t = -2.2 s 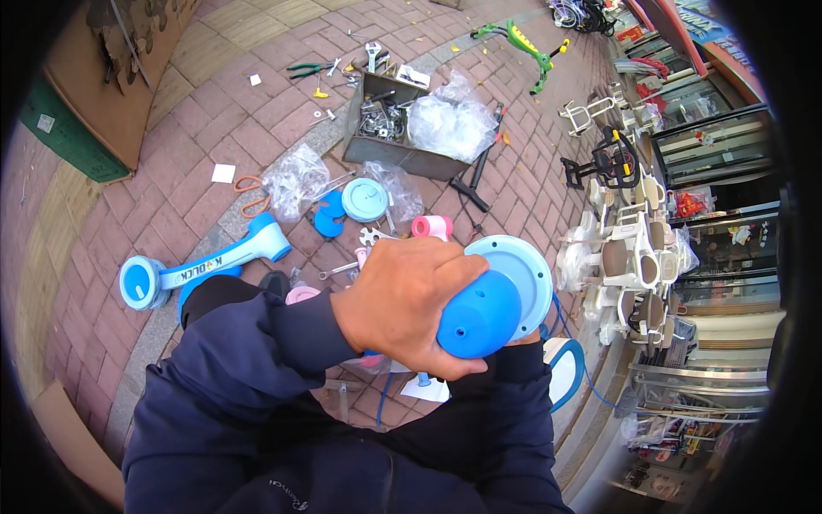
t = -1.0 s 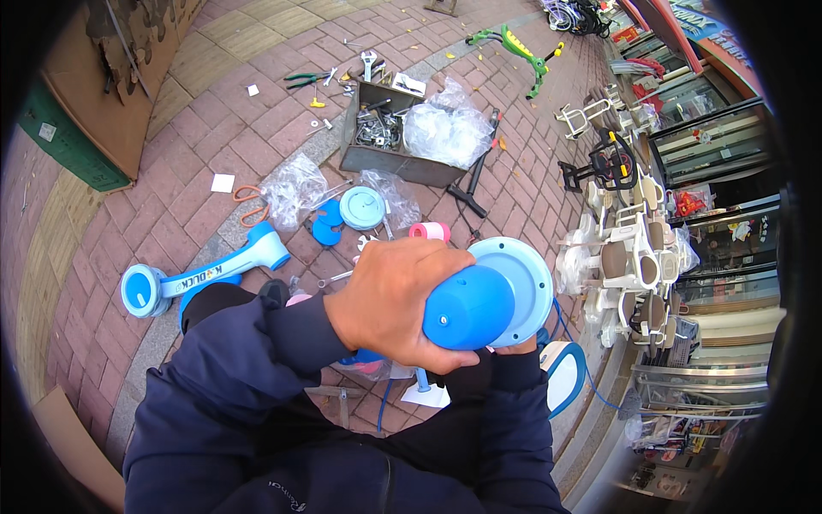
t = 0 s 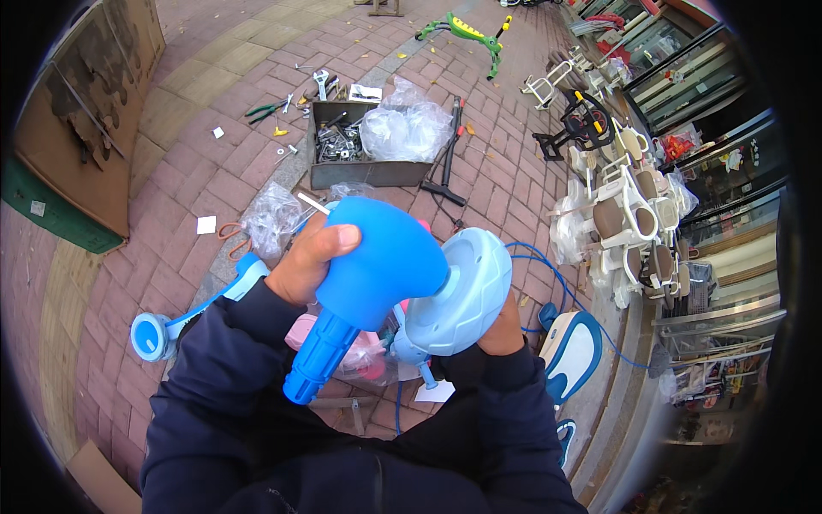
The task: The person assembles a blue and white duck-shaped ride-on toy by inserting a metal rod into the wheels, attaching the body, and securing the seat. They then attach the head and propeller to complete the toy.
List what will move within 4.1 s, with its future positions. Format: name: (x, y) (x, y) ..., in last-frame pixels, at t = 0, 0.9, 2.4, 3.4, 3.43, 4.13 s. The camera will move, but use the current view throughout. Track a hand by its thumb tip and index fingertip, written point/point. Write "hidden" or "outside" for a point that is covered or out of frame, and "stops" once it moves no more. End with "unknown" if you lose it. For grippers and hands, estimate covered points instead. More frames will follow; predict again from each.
blue plastic wheel fork with stem: (375, 263) (360, 261) (448, 270) (278, 124) (271, 125) (286, 127)
light blue toy wheel: (462, 293) (432, 301) (378, 277) (245, 187) (242, 185) (250, 178)
light blue toy wheel: (338, 220) (338, 220) (338, 220) (338, 220) (338, 220) (384, 189)
metal axle rod: (312, 202) hidden (497, 266) (279, 59) (273, 62) (303, 83)
left hand: (352, 228)/(388, 218) (356, 193)/(385, 220) (365, 229)/(380, 267) (210, 171)/(210, 185) (207, 171)/(207, 185) (221, 170)/(221, 181)
right hand: (458, 300)/(453, 270) (481, 296)/(458, 262) (515, 252)/(494, 263) (353, 255)/(353, 263) (350, 253)/(350, 261) (406, 193)/(401, 208)

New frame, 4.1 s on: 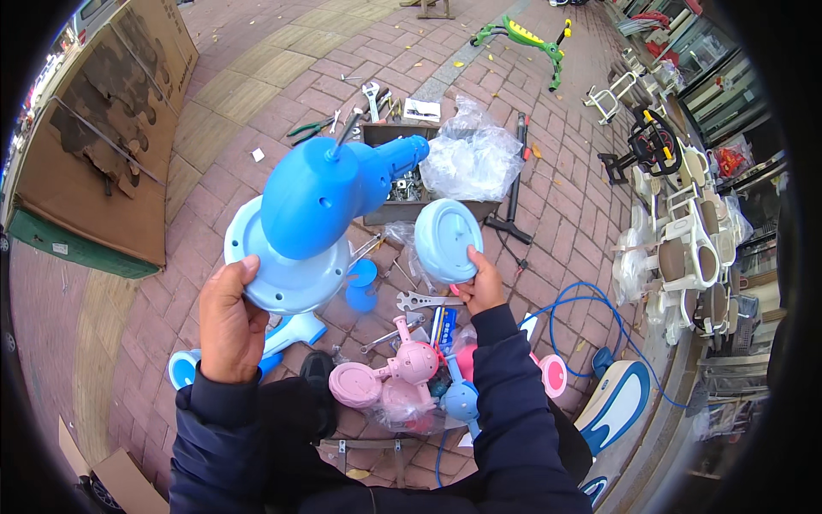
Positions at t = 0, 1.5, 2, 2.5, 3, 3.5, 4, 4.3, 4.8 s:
blue plastic wheel fork with stem: (327, 193) (492, 313) (484, 312) (437, 306) (448, 314) (449, 317) (447, 318) (446, 314) (447, 309)
light blue toy wheel: (285, 263) (415, 311) (411, 308) (407, 307) (414, 313) (412, 312) (409, 312) (406, 306) (403, 299)
light blue toy wheel: (448, 240) (609, 312) (570, 316) (528, 307) (524, 316) (524, 320) (520, 324) stops
metal axle rod: (345, 131) (567, 307) (557, 305) (548, 303) (550, 322) (549, 329) (546, 332) hidden hidden
small metal nut: hidden hidden hidden hidden (599, 351) (581, 355) (572, 357) (562, 357) (556, 348)
left hand: (248, 256)/(250, 266) (410, 318)/(413, 300) (407, 319)/(410, 300) (396, 310)/(404, 291) (405, 312)/(408, 296) (404, 313)/(409, 295) (402, 316)/(406, 297) (396, 313)/(399, 294) (393, 313)/(393, 287)
right hand: (473, 248)/(467, 264) (591, 328)/(560, 356) (601, 322)/(562, 308) (612, 312)/(597, 301) (603, 362)/(600, 349) (591, 357)/(589, 346) (582, 358)/(580, 345) (573, 357)/(571, 344) (564, 349)/(559, 343)

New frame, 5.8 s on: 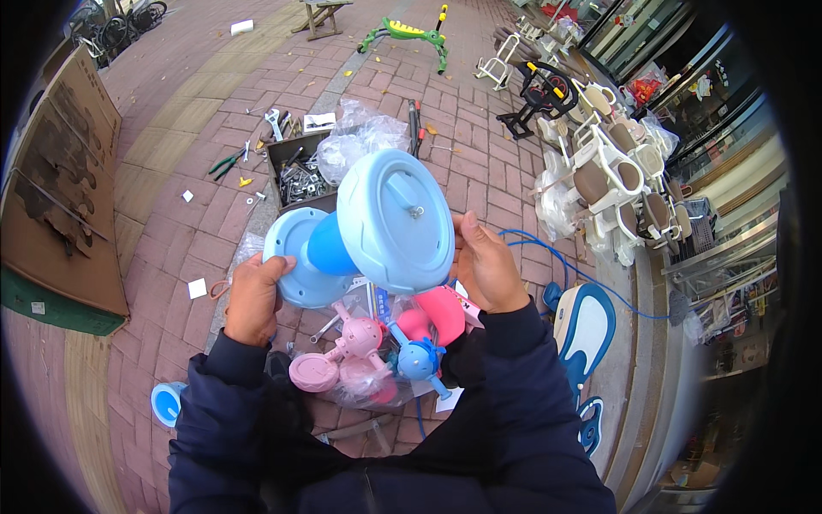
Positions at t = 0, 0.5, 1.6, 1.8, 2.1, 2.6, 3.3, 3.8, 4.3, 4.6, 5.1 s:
blue plastic wheel fork with stem: (330, 244) (360, 237) (433, 233) (438, 230) (431, 233) (443, 242) (452, 285) (393, 450) (422, 496) (425, 494) (428, 503)
light blue toy wheel: (301, 257) (311, 263) (462, 193) (463, 193) (464, 196) (474, 206) (470, 219) hidden hidden hidden hidden
light blue toy wheel: (396, 221) (408, 187) (382, 243) (392, 242) (379, 236) (389, 252) (399, 216) (360, 382) (430, 431) (446, 425) (458, 435)
blue round hubcap: hidden hidden (295, 275) (295, 275) (295, 275) (294, 274) (278, 163) (353, 381) (459, 398) (454, 407) (468, 422)
metal axle rod: (417, 211) (427, 174) (366, 250) (376, 251) (363, 241) (372, 258) (391, 217) hidden hidden hidden hidden
small metal nut: (417, 211) (427, 174) (366, 250) (376, 251) (363, 241) (372, 258) (391, 217) hidden hidden hidden hidden
left hand: (289, 260)/(293, 254) (282, 236)/(294, 251) (295, 307)/(295, 320) (303, 307)/(303, 319) (296, 316)/(293, 317) (300, 293)/(295, 284) (259, 183)/(265, 173) (311, 388)/(324, 380) (420, 406)/(421, 363) (434, 410)/(427, 359) (452, 430)/(437, 368)
right hand: (456, 225)/(434, 221) (408, 283)/(414, 251) (432, 293)/(440, 297) (435, 286)/(444, 295) (435, 288)/(441, 295) (442, 300)/(446, 309) (455, 300)/(433, 302) (402, 450)/(402, 440) (481, 406)/(470, 367) (478, 402)/(458, 376) (491, 414)/(468, 400)

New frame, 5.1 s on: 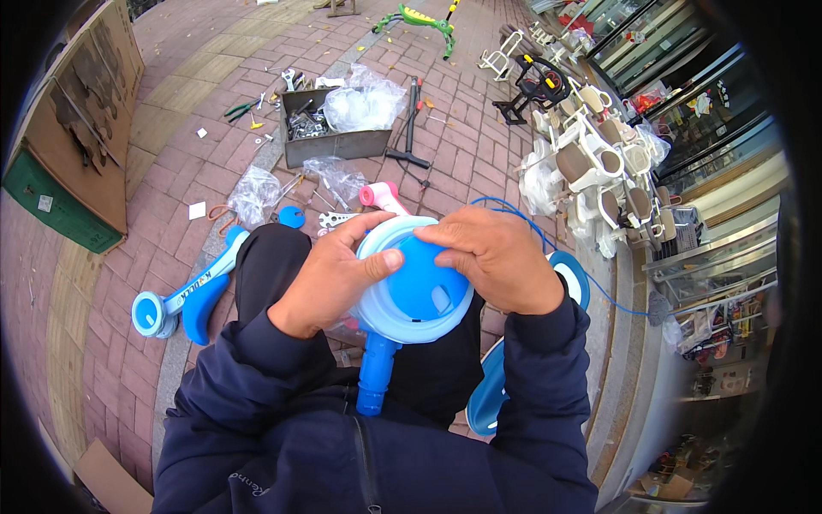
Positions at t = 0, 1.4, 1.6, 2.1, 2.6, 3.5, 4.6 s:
blue plastic wheel fork with stem: (378, 365) (384, 358) (374, 355) (351, 348) (376, 208) hidden hidden
light blue toy wheel: hidden (353, 207) (347, 201) (358, 203) (391, 154) (239, 152) (331, 174)
light blue toy wheel: (412, 280) (398, 279) (399, 275) (386, 275) (354, 269) (207, 130) hidden
blue round hubcap: (424, 278) (403, 290) (404, 294) (387, 285) hidden hidden hidden
blue round hubcap: (292, 217) (292, 217) (292, 217) (292, 217) (295, 217) (300, 217) (318, 160)
left hand: (404, 253)/(398, 219) (395, 290)/(374, 221) (393, 297)/(373, 225) (375, 275)/(362, 220) (276, 188)/(320, 194) (229, 151)/(217, 144) (305, 145)/(320, 159)
right hand: (444, 265)/(421, 235) (414, 277)/(425, 223) (404, 285)/(423, 225) (406, 284)/(416, 217) (379, 302)/(377, 235) (301, 251)/(305, 238) (352, 203)/(334, 170)

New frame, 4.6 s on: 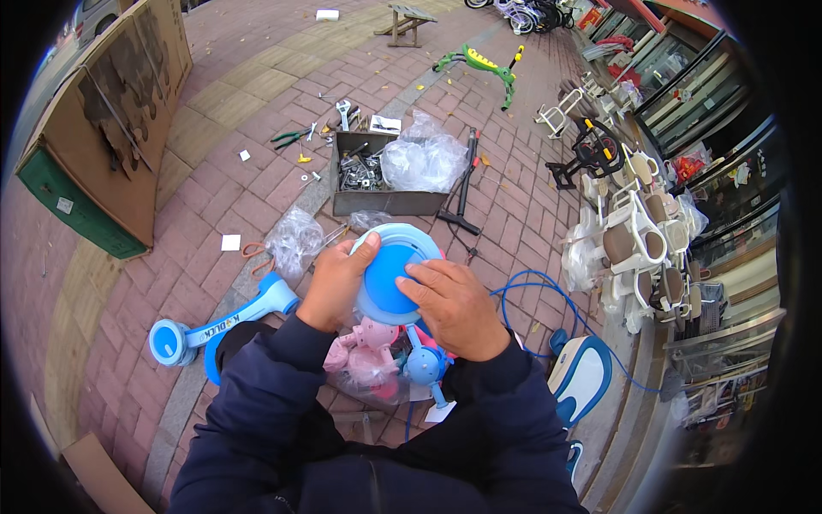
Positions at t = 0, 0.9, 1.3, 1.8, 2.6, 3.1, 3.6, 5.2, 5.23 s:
blue plastic wheel fork with stem: hidden (446, 326) (448, 327) (452, 331) (443, 318) (428, 327) (364, 321) (411, 298) (415, 293)
light blue toy wheel: (396, 272) (419, 273) (417, 276) (416, 277) (418, 269) (418, 263) (415, 259) (437, 197) (438, 193)
blue round hubcap: (392, 279) (424, 275) (418, 292) (423, 280) (427, 272) (423, 265) (419, 259) (426, 190) (425, 186)
left hand: (369, 232)/(381, 243) (401, 241)/(406, 254) (402, 244)/(407, 258) (400, 242)/(410, 257) (410, 267)/(401, 249) (403, 258)/(402, 242) (398, 250)/(401, 233) (322, 218)/(339, 205) (307, 223)/(316, 207)
right hand: (415, 310)/(403, 278) (422, 296)/(441, 250) (426, 304)/(436, 263) (438, 294)/(441, 258) (431, 287)/(452, 255) (427, 278)/(451, 245) (433, 278)/(448, 242) (409, 277)/(398, 268) (418, 275)/(401, 272)

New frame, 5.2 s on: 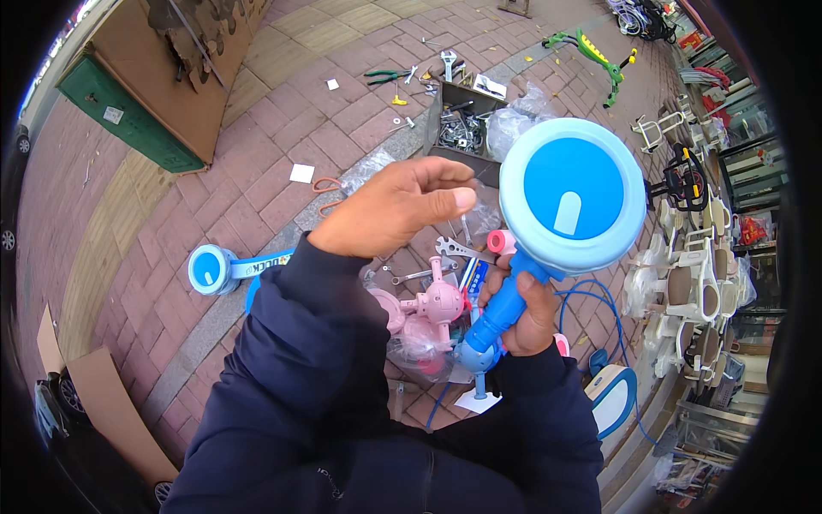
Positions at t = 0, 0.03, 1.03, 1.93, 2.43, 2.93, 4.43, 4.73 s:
blue plastic wheel fork with stem: (514, 296) (519, 292) (552, 262) (566, 353) (475, 419) hidden (538, 389) (514, 368)
light blue toy wheel: (572, 195) (574, 191) (576, 176) (620, 272) (526, 322) (545, 494) (637, 362) (598, 358)
light blue toy wheel: hidden hidden (587, 252) (591, 379) (557, 404) hidden (447, 445) (427, 406)
blue round hubcap: (573, 188) (575, 184) (576, 168) (626, 257) (520, 304) (525, 495) hidden hidden
blue and white ride-on toy body: (263, 265) (263, 265) (307, 222) (313, 384) (302, 325) (337, 268) (442, 267) (455, 254)
left hand: (450, 183)/(464, 170) (426, 183)/(432, 163) (307, 243)/(309, 222) (340, 436)/(376, 424) (352, 414)/(373, 411) (382, 409)/(415, 405) (449, 323)/(474, 147) (468, 253)/(488, 159)
right hand: (521, 274)/(505, 257) (532, 275)/(508, 262) (565, 258)/(529, 260) (557, 372)/(507, 349) (461, 452)/(417, 405) (539, 513)/(634, 469) (563, 433)/(564, 335) (548, 397)/(534, 325)

